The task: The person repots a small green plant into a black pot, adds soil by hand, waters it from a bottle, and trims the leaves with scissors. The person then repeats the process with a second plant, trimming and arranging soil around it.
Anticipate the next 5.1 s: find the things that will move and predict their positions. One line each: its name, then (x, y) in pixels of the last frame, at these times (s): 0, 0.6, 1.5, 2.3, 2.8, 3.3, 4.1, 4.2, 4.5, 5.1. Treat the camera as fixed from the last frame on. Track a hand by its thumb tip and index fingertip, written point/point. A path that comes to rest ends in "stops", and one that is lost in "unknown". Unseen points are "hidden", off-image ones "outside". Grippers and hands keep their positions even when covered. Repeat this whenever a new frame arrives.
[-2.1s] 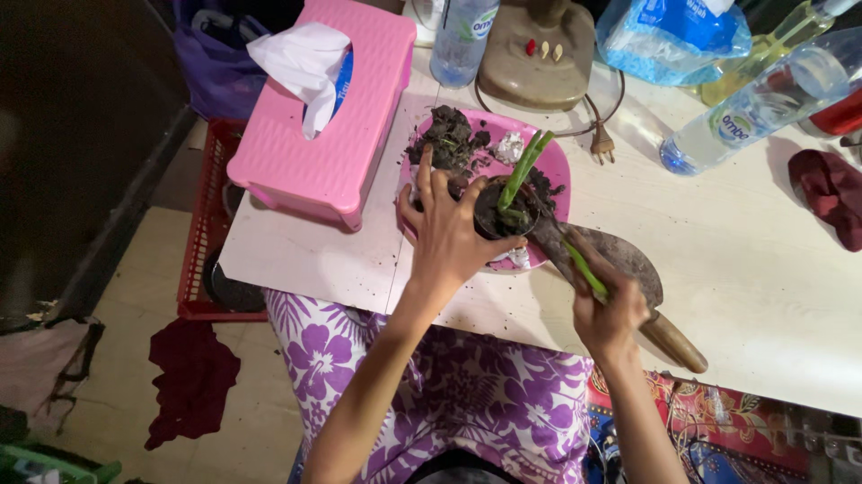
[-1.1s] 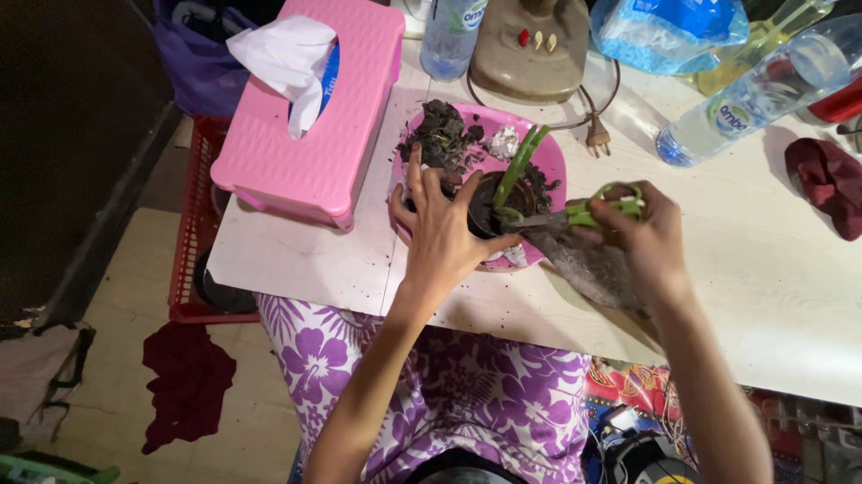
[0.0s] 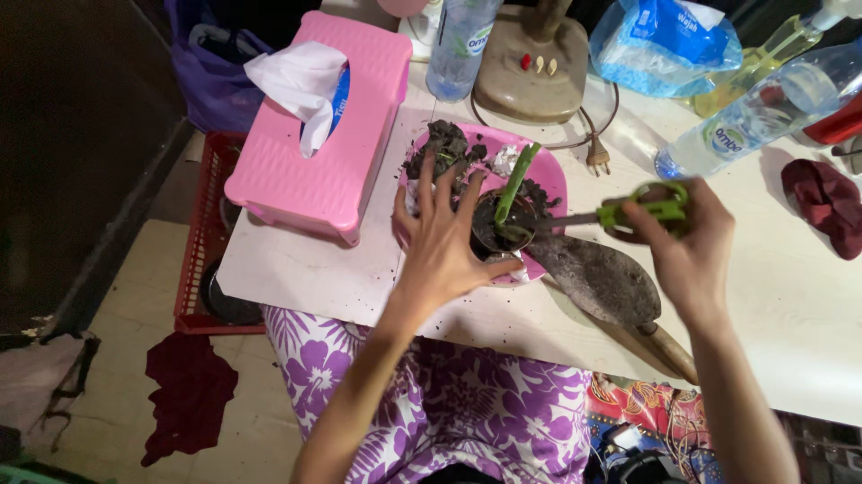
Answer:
green-handled scissors: (607, 215) (637, 314) (584, 234) (565, 247) (549, 258) (563, 257) (532, 252) (538, 246) (550, 249) (550, 226)
small black pot with green plant: (502, 225) (508, 220) (511, 215) (514, 215) (510, 217) (503, 213) (506, 216) (504, 214) (505, 213) (507, 207)
left hand: (516, 274)/(476, 176) (523, 267)/(462, 157) (524, 260)/(490, 183) (526, 255)/(493, 178) (522, 257)/(489, 178) (514, 255)/(482, 199) (520, 255)/(479, 185) (516, 256)/(477, 185) (520, 254)/(475, 185) (526, 247)/(472, 184)
right hand: (631, 208)/(648, 195) (643, 320)/(688, 326) (600, 235)/(622, 228) (582, 241)/(594, 241) (547, 263)/(564, 255) (563, 266)/(584, 255) (529, 260)/(544, 247) (531, 258)/(547, 245) (541, 257)/(557, 244) (546, 232)/(559, 218)

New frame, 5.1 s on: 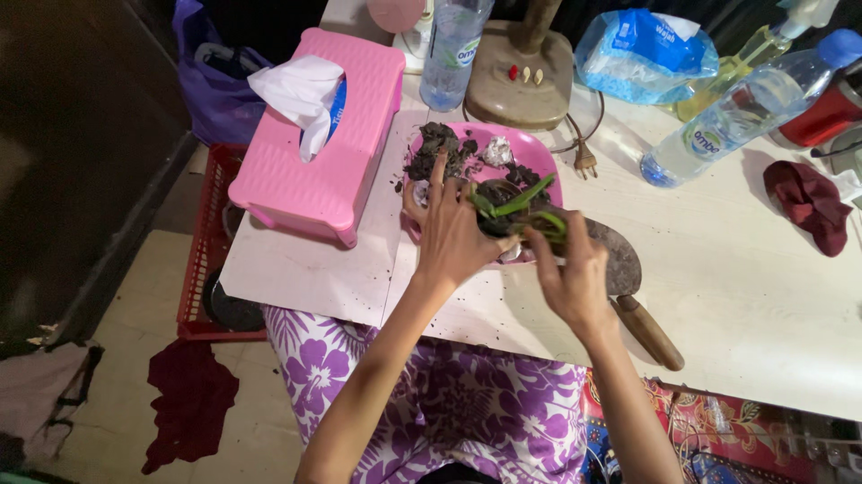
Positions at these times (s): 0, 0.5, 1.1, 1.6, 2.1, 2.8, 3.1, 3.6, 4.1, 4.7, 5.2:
green-handled scissors: (539, 225) (559, 221) (559, 216) (563, 206) (560, 200) (567, 199) (556, 201) (547, 193) (560, 191) (558, 205) (556, 197)
left hand: (517, 246)/(465, 188) (501, 253)/(497, 173) (506, 245)/(493, 174) (500, 245)/(486, 178) (503, 242)/(490, 179) (501, 244)/(493, 186) (502, 242)/(494, 189) (503, 242)/(492, 184) (507, 241)/(497, 184) stops
right hand: (535, 230)/(546, 217) (556, 229)/(572, 218) (567, 205)/(571, 206) (564, 198)/(579, 197) (563, 192)/(579, 191) (577, 187)/(582, 186) (547, 199)/(561, 194) (543, 198)/(557, 191) (557, 185)/(571, 177) (562, 190)/(566, 190) (550, 193)/(562, 190)

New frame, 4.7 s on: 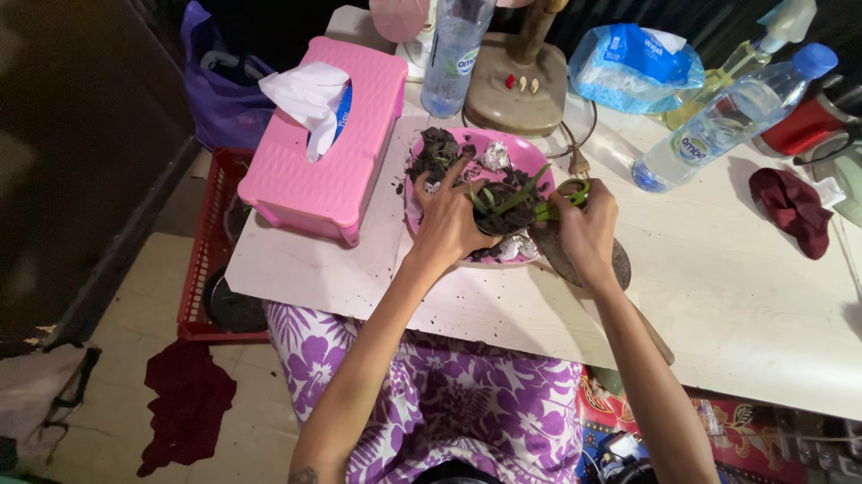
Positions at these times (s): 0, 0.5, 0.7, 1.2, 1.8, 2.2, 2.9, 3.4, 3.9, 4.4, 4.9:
green-handled scissors: (554, 206) (552, 199) (560, 196) (550, 192) (541, 201) (542, 201) (564, 221) (547, 221) (516, 208) (522, 211) (524, 225)
right hand: (557, 192)/(561, 192) (547, 194)/(557, 192) (555, 188)/(566, 184) (546, 194)/(557, 181) (542, 197)/(556, 179) (541, 203)/(551, 193) (566, 215)/(579, 207) (545, 216)/(558, 210) (509, 218)/(521, 207) (519, 225)/(525, 204) (521, 237)/(524, 219)

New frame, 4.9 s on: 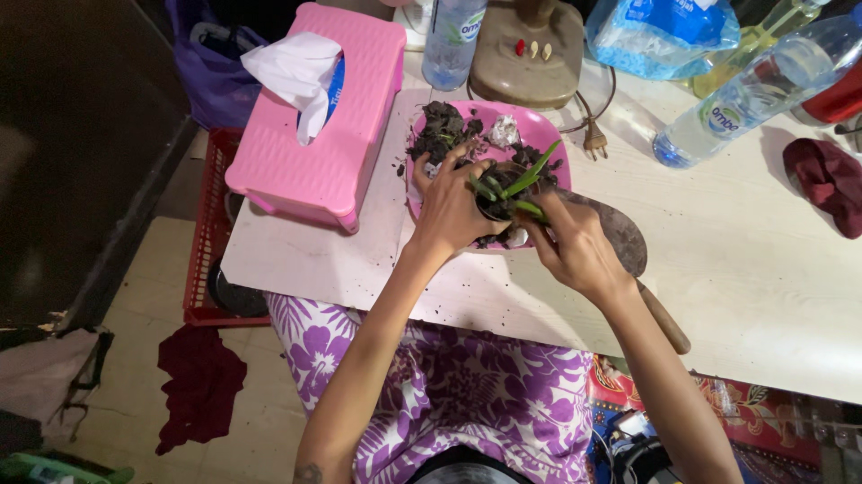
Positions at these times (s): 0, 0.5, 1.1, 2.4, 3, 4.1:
green-handled scissors: (528, 210) (538, 219) (528, 218) (561, 192) (561, 194) (561, 203)
left hand: (512, 228)/(504, 171) (506, 231)/(504, 173) (508, 231)/(502, 172) (514, 222)/(506, 177) (511, 230)/(506, 172) (529, 233)/(467, 134)
right hand: (525, 223)/(528, 203) (537, 218)/(547, 208) (527, 226)/(532, 211) (555, 210)/(560, 192) (553, 193)/(563, 190) (568, 216)/(562, 193)

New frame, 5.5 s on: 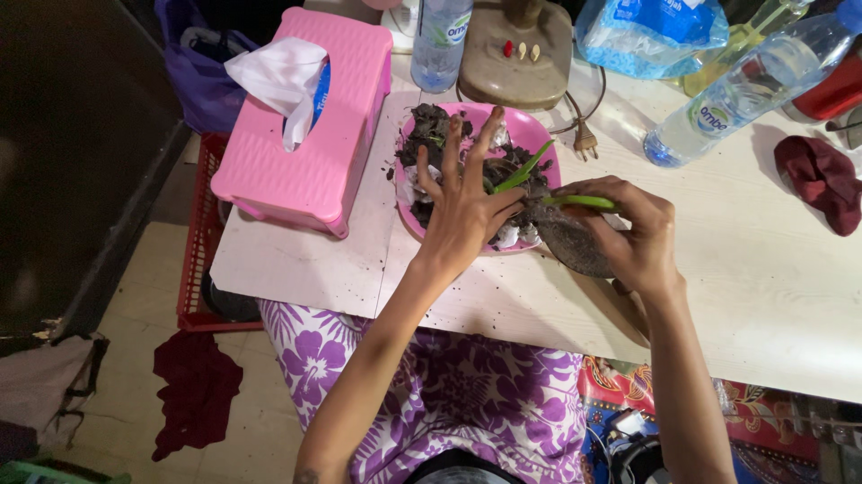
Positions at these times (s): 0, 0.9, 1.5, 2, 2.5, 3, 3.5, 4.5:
green-handled scissors: (566, 202) (584, 204) (560, 230) (567, 223) (602, 225) (586, 242) (573, 232) (572, 248)
left hand: (524, 206)/(518, 162) (498, 204)/(494, 199) (513, 242)/(497, 202) (522, 246)/(488, 215) (509, 240)/(499, 203) (526, 262)/(528, 215) (515, 275)/(518, 233) (518, 267)/(523, 220)
right hand: (576, 208)/(573, 192) (588, 211)/(607, 200) (557, 237)/(569, 227) (578, 234)/(587, 221) (616, 217)/(633, 221) (599, 236)/(617, 248) (583, 230)/(602, 237) (587, 247)/(598, 257)

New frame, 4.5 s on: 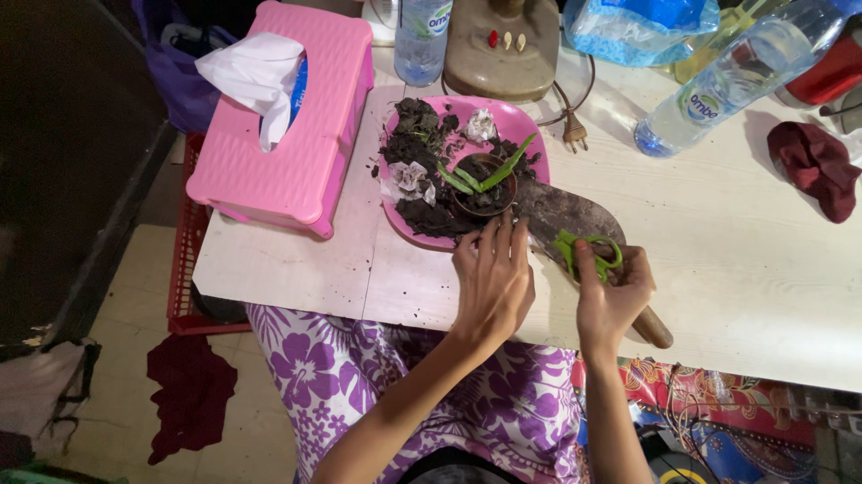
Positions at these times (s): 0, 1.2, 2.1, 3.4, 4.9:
green-handled scissors: (567, 245) (577, 264) (588, 271) (545, 249) (532, 239)
left hand: (513, 265)/(517, 217) (515, 232)/(513, 210) (485, 232)/(484, 218) (489, 236)/(458, 206) (459, 199)/(463, 182)
right hand: (582, 244)/(594, 254) (595, 270)/(608, 280) (605, 277)/(615, 284) (549, 256)/(564, 253) (539, 251)/(549, 244)

